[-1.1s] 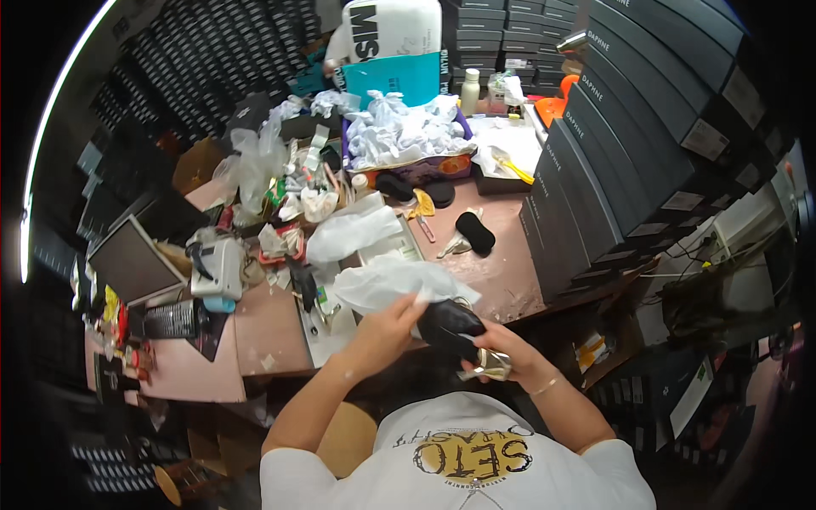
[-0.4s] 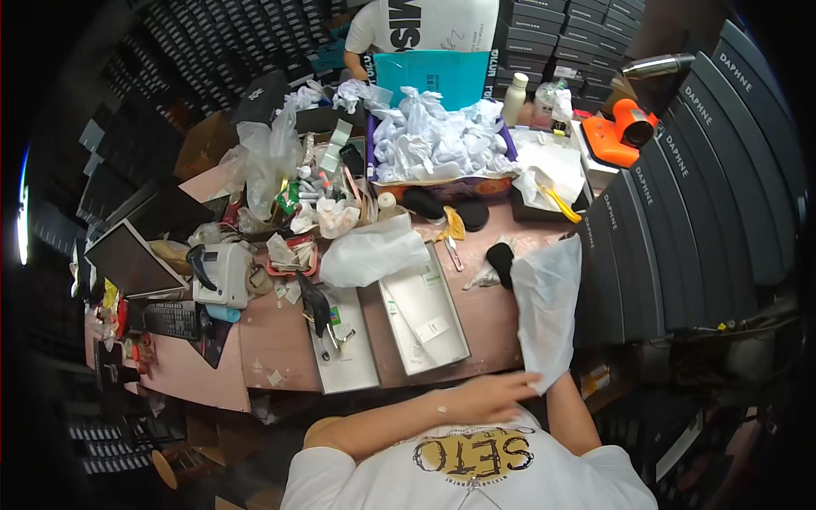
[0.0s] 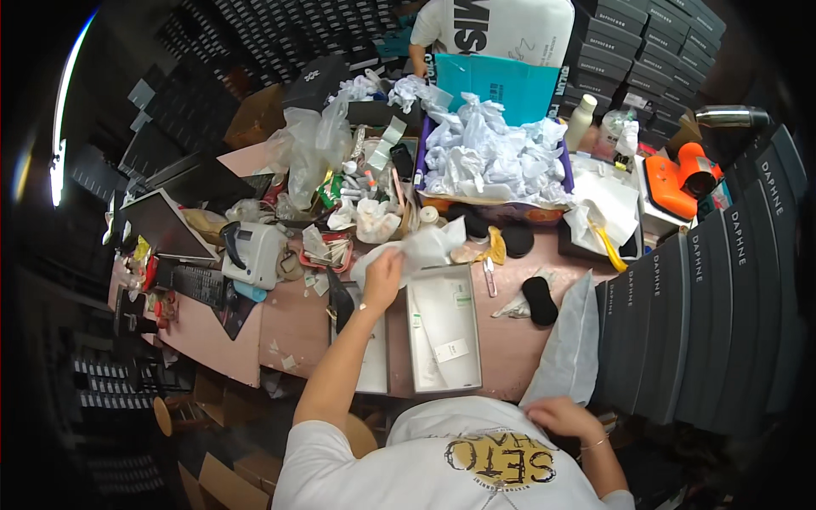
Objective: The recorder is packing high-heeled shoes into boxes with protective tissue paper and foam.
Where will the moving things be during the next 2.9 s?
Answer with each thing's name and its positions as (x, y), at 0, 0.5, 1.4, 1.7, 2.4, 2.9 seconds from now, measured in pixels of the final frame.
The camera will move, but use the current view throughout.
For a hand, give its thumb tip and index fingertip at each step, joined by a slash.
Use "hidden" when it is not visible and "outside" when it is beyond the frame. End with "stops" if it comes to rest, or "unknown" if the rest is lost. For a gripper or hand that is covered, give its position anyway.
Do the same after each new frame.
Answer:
white tissue shoe bag: (414, 250) (361, 335) (297, 432) (302, 440) (260, 385) (360, 345)
black high-heeled shoe with gold heel: (339, 301) (339, 301) (360, 316) (345, 328) (314, 390) (376, 377)
left hand: (402, 259)/(399, 248) (323, 344)/(301, 324) (272, 437)/(267, 429) (271, 433)/(272, 438) (299, 365)/(293, 366) (336, 353)/(335, 339)
right hand: (530, 415)/(528, 410) (381, 351)/(389, 345) (372, 318)/(372, 293) (375, 341)/(366, 307) (354, 405)/(329, 373) (406, 355)/(396, 364)

